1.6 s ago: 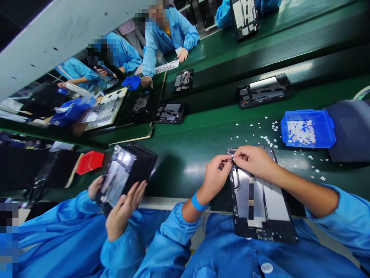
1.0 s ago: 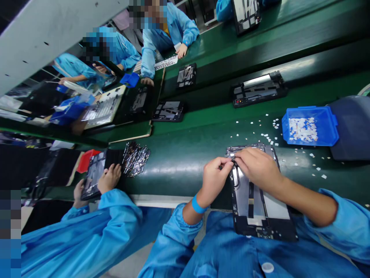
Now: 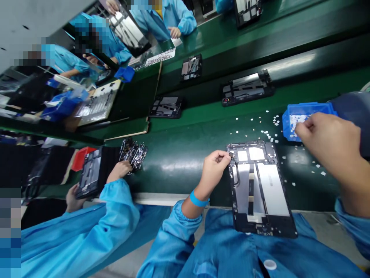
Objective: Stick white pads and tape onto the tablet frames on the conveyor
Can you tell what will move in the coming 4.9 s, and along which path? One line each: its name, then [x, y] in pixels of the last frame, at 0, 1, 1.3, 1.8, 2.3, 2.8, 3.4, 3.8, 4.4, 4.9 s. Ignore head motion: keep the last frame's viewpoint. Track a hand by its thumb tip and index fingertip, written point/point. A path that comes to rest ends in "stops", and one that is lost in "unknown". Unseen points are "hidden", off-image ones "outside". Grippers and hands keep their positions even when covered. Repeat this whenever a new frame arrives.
left hand: [230, 157]/[230, 158] [230, 159]/[227, 161] [231, 160]/[229, 162] [230, 160]/[228, 161] [219, 159]/[224, 156] [224, 159]/[231, 152] [219, 156]/[232, 153] [218, 151]/[228, 146] [224, 158]/[232, 152] [221, 155]/[229, 150]
right hand: [291, 132]/[291, 136] [282, 139]/[279, 141] [237, 159]/[237, 162] [292, 133]/[293, 138] [238, 149]/[242, 155] [238, 150]/[242, 155] [245, 159]/[234, 155] [250, 158]/[235, 156] [248, 157]/[235, 152] outside

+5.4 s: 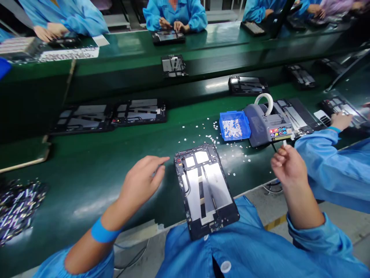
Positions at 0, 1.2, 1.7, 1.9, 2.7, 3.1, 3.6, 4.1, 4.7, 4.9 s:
left hand: [164, 167]/[170, 161] [178, 173]/[180, 175] [179, 173]/[180, 174] [179, 174]/[182, 174] [182, 174]/[183, 174] [176, 163]/[177, 167] [182, 160]/[182, 162] [182, 159]/[183, 161] [181, 161]/[181, 155] [181, 160]/[181, 156]
right hand: [276, 145]/[280, 152] [198, 158]/[186, 157] [199, 160]/[188, 158] [198, 160]/[188, 158] [198, 159]/[187, 158] [198, 158]/[188, 158] [201, 156]/[187, 159] stops

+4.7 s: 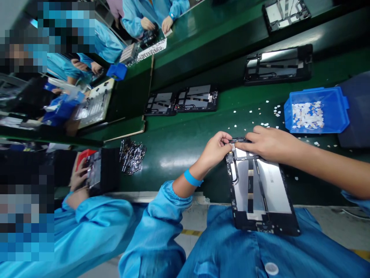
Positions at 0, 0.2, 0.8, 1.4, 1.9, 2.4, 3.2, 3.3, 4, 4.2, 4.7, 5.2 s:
black tablet frame: [261, 187] [262, 188] [262, 186] [230, 174] [157, 166] stops
black tablet frame: [197, 99] [197, 99] [197, 99] [197, 99] [193, 97] [234, 149] [256, 180] [257, 182] hidden hidden hidden hidden
black tablet frame: [278, 65] [278, 65] [278, 65] [278, 65] [278, 65] [278, 65] [221, 71] [225, 76] [262, 215] [265, 215] stops
left hand: [230, 146]/[231, 141] [231, 146]/[231, 141] [232, 150]/[235, 141] [204, 169]/[194, 149] [146, 158]/[140, 150] [210, 153]/[213, 146] [233, 178]/[226, 161] [229, 177]/[222, 160] [225, 173]/[229, 163] [221, 161]/[226, 148] [226, 152]/[231, 153] [228, 157]/[230, 152]
right hand: [253, 146]/[237, 145] [254, 145]/[237, 145] [251, 145]/[238, 144] [252, 173]/[245, 160] [202, 91]/[206, 93] [261, 181]/[257, 173] [237, 55]/[239, 76] [262, 93]/[259, 104] unknown

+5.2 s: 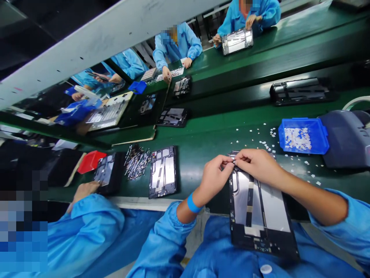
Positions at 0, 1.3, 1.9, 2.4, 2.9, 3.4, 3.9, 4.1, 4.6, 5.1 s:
left hand: [231, 166]/[233, 162] [233, 164]/[230, 166] [233, 164]/[231, 167] [223, 163]/[227, 160] [226, 165]/[233, 160] [225, 165]/[232, 159] [222, 164]/[232, 160] stops
right hand: [237, 161]/[236, 165] [236, 167]/[237, 170] [259, 157]/[258, 160] [240, 156]/[244, 162] [237, 154]/[243, 161] [237, 155]/[242, 161] [245, 168]/[234, 166] [245, 166]/[234, 165] [357, 182]/[354, 186] outside

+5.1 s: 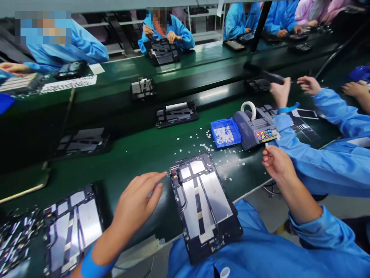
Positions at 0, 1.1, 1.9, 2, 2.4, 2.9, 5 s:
black tablet frame: [204, 205] [209, 204] [210, 205] [210, 205] [210, 206] [211, 205] [174, 215]
left hand: [160, 183]/[167, 175] [174, 181]/[175, 182] [173, 183]/[175, 185] [173, 178]/[174, 181] [177, 172]/[178, 176] [176, 172]/[177, 175] [144, 217]/[134, 192]
right hand: [262, 146]/[264, 151] [192, 171]/[182, 171] stops

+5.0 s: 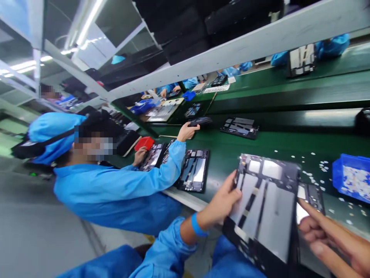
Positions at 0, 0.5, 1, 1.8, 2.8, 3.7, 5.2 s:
black tablet frame: [311, 205] [293, 231] [298, 229] [300, 226] [297, 223] [298, 222] [293, 222]
black tablet frame: [263, 210] [222, 183] [197, 167] stops

